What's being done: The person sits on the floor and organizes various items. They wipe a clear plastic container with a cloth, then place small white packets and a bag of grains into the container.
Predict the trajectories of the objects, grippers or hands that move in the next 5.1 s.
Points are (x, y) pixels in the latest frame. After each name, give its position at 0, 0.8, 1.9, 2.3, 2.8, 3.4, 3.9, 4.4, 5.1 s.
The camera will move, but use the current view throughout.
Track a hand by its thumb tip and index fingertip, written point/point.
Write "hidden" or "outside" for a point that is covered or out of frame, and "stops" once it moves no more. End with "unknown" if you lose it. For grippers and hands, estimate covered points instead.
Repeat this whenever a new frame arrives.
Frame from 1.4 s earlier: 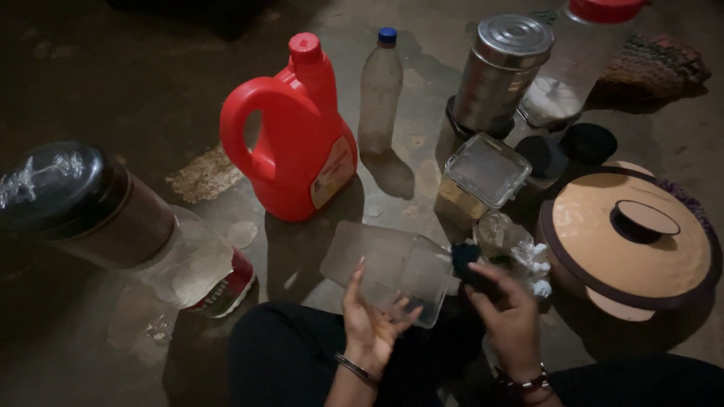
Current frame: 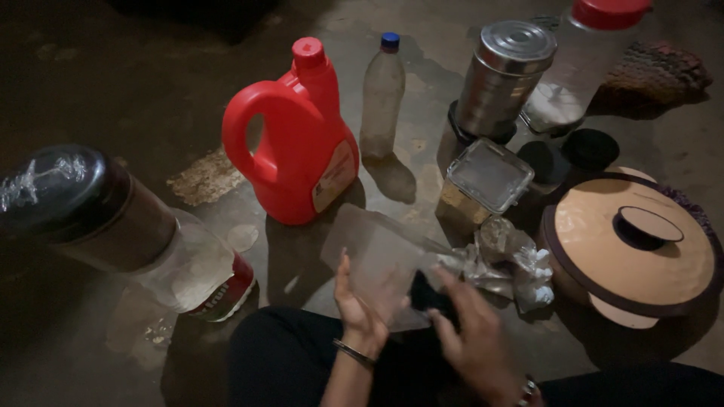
clear plastic container: (379, 266) (399, 268) (381, 261) (394, 259) (409, 266) (438, 261) (438, 255) (418, 247) (414, 250)
black cloth: (428, 311) (408, 314) (458, 318) (464, 318) (446, 303) (492, 305) (492, 296) (425, 297) (418, 289)
left hand: (342, 258)/(376, 247) (357, 258)/(378, 248) (331, 266)/(381, 247) (348, 285)/(399, 266) (363, 282)/(402, 272) (383, 273)/(372, 267) (432, 317)/(387, 244) (411, 297)/(381, 254) (407, 299)/(383, 263)
right hand: (434, 316)/(440, 272) (408, 303)/(396, 290) (493, 294)/(487, 274) (473, 300)/(477, 277) (433, 314)/(429, 284) (492, 281)/(483, 257) (488, 263)/(482, 239) (434, 307)/(422, 281) (432, 293)/(420, 267)

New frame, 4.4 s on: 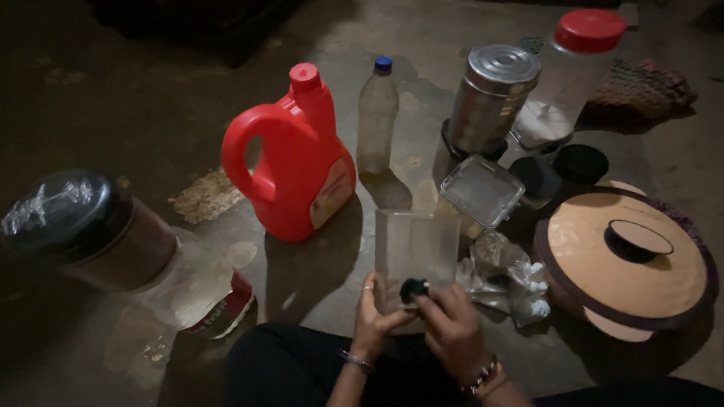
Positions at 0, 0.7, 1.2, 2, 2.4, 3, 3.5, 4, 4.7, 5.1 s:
clear plastic container: (415, 260) (411, 264) (398, 252) (398, 256) (390, 255) (392, 249) stops
black cloth: (414, 311) (417, 299) (444, 336) (428, 339) (428, 343) (447, 350) stops
clear packet of tan grains: (526, 308) (526, 308) (526, 308) (526, 308) (526, 308) (529, 292) (525, 287) (506, 300) (515, 300) (513, 297)
left hand: (408, 310)/(379, 268) (404, 312)/(381, 276) (409, 304)/(360, 253) (400, 304)/(354, 247) (399, 305)/(355, 250) (420, 316)/(380, 278) (506, 307)/(475, 267) (479, 274)/(483, 271) (496, 285)/(494, 270) (503, 291)/(497, 270)
right hand: (431, 321)/(419, 294) (429, 306)/(416, 280) (475, 297)/(477, 273) (428, 301)/(430, 275) (433, 307)/(431, 275) (529, 282)/(548, 268) (564, 285)/(556, 278) (537, 289)/(533, 280) (539, 294)/(533, 285) (542, 287)/(538, 277)

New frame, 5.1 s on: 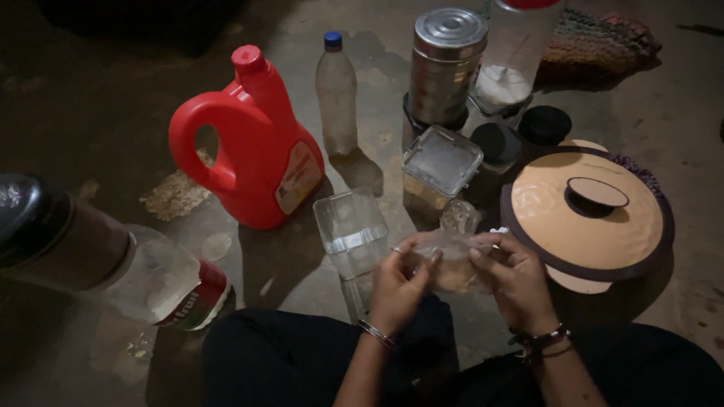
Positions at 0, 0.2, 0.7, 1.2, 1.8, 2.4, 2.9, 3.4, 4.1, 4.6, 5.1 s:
clear plastic container: (352, 233) (352, 233) (352, 233) (352, 233) (352, 233) (352, 233) (352, 232) (380, 249) (366, 246) (345, 238) (351, 238)
clear packet of tan grains: (450, 265) (453, 269) (453, 266) (455, 259) (442, 264) (398, 237) (340, 242) (352, 249) (365, 256) (358, 248) (358, 248)
white knotted pouch: (499, 234) (499, 234) (499, 234) (499, 234) (499, 234) (499, 234) (499, 234) (499, 234) (499, 234) (499, 234) (480, 262)
left hand: (435, 259)/(432, 239) (423, 263)/(432, 248) (412, 263)/(420, 259) (431, 268)/(423, 247) (413, 272)/(412, 249) (329, 255)/(330, 233) (319, 241)/(309, 217) (343, 269)/(334, 235) (333, 267)/(322, 238) (324, 251)/(310, 228) (323, 242)/(302, 221)
right hand: (476, 251)/(474, 242) (483, 254)/(476, 244) (491, 257)/(482, 263) (489, 263)/(476, 225) (474, 271)/(454, 245) (418, 243)/(413, 229) (350, 242)/(348, 238) (363, 262)/(362, 250) (360, 272)/(362, 267) (367, 232)/(364, 226) (481, 256)/(483, 229)

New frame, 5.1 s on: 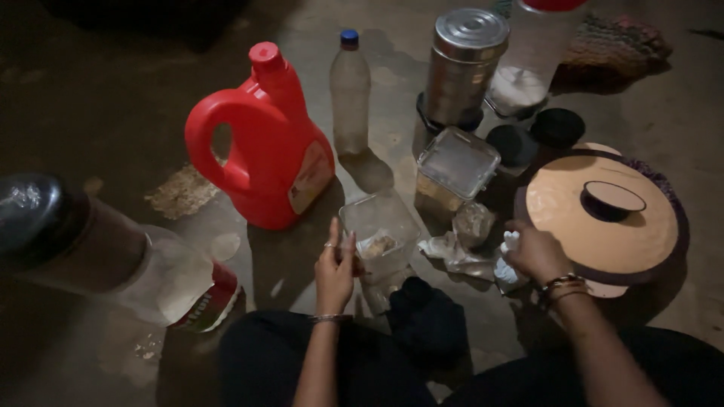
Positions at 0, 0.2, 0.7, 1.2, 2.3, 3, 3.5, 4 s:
white knotted pouch: (509, 260) (506, 261) (496, 284) (504, 265) (509, 272) (514, 263) (504, 281) (492, 278)
left hand: (353, 238)/(330, 216) (338, 249)/(306, 236) (476, 305)/(455, 276) (499, 290)/(473, 257) (497, 304)/(496, 263) (517, 292)/(503, 267) (468, 257)/(465, 272) (448, 251)/(450, 278)
right hand: (508, 254)/(510, 227) (510, 262)/(513, 243) (512, 283)/(509, 273) (547, 257)/(534, 244) (532, 280)/(527, 250) (535, 270)/(530, 246) (528, 268)/(508, 254) (534, 259)/(498, 250)

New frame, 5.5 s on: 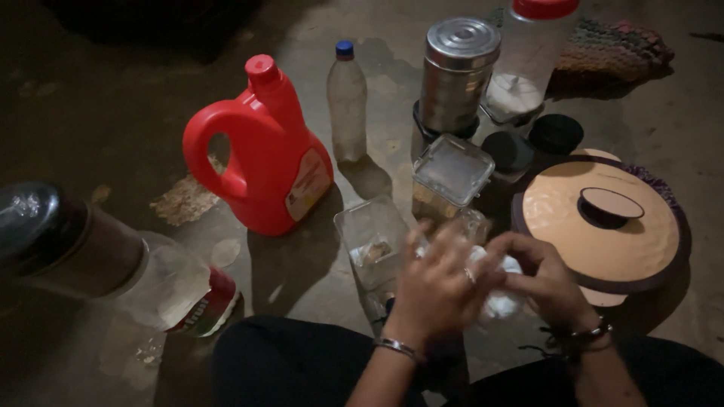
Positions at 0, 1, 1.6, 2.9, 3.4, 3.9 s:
white knotted pouch: (498, 283) (467, 246) (443, 242) (391, 246) (396, 257) hidden
left hand: (486, 267)/(465, 239) (453, 256)/(444, 239) (418, 256)/(410, 234) (383, 235)/(382, 232) (379, 243)/(381, 240) (404, 244)/(393, 236)
right hand: (496, 278)/(487, 257) (496, 263)/(505, 221) (448, 273)/(460, 215) (439, 238)/(425, 231) (456, 234)/(441, 231) (503, 233)/(494, 229)

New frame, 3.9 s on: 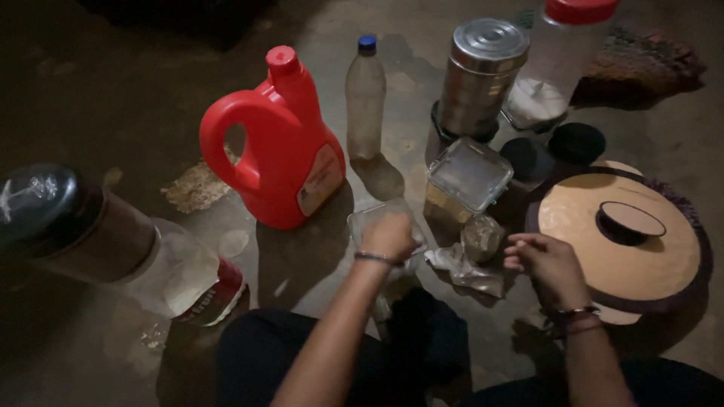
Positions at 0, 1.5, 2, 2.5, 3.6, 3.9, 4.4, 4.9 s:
zip bag of dark spice: (467, 270) (472, 251) (492, 256) (505, 278) (539, 256) (535, 256) (501, 243) (499, 265)
crumpled clear packet of brown spice: (482, 239) (556, 276) (511, 288) (533, 319) (533, 319) (533, 319) hidden hidden
left hand: (416, 245)/(405, 237) (512, 270)/(510, 267) (468, 245)/(476, 239) (480, 251)/(488, 254) (521, 299)/(506, 236) (512, 296)/(500, 239) (484, 252)/(455, 221) (462, 260)/(473, 253)
right hand: (519, 241)/(509, 236) (588, 270)/(573, 265) (522, 276)/(520, 273) (533, 253)/(509, 258) (549, 284)/(542, 251) (553, 278)/(541, 257) (472, 289)/(471, 266) (460, 316)/(450, 302)

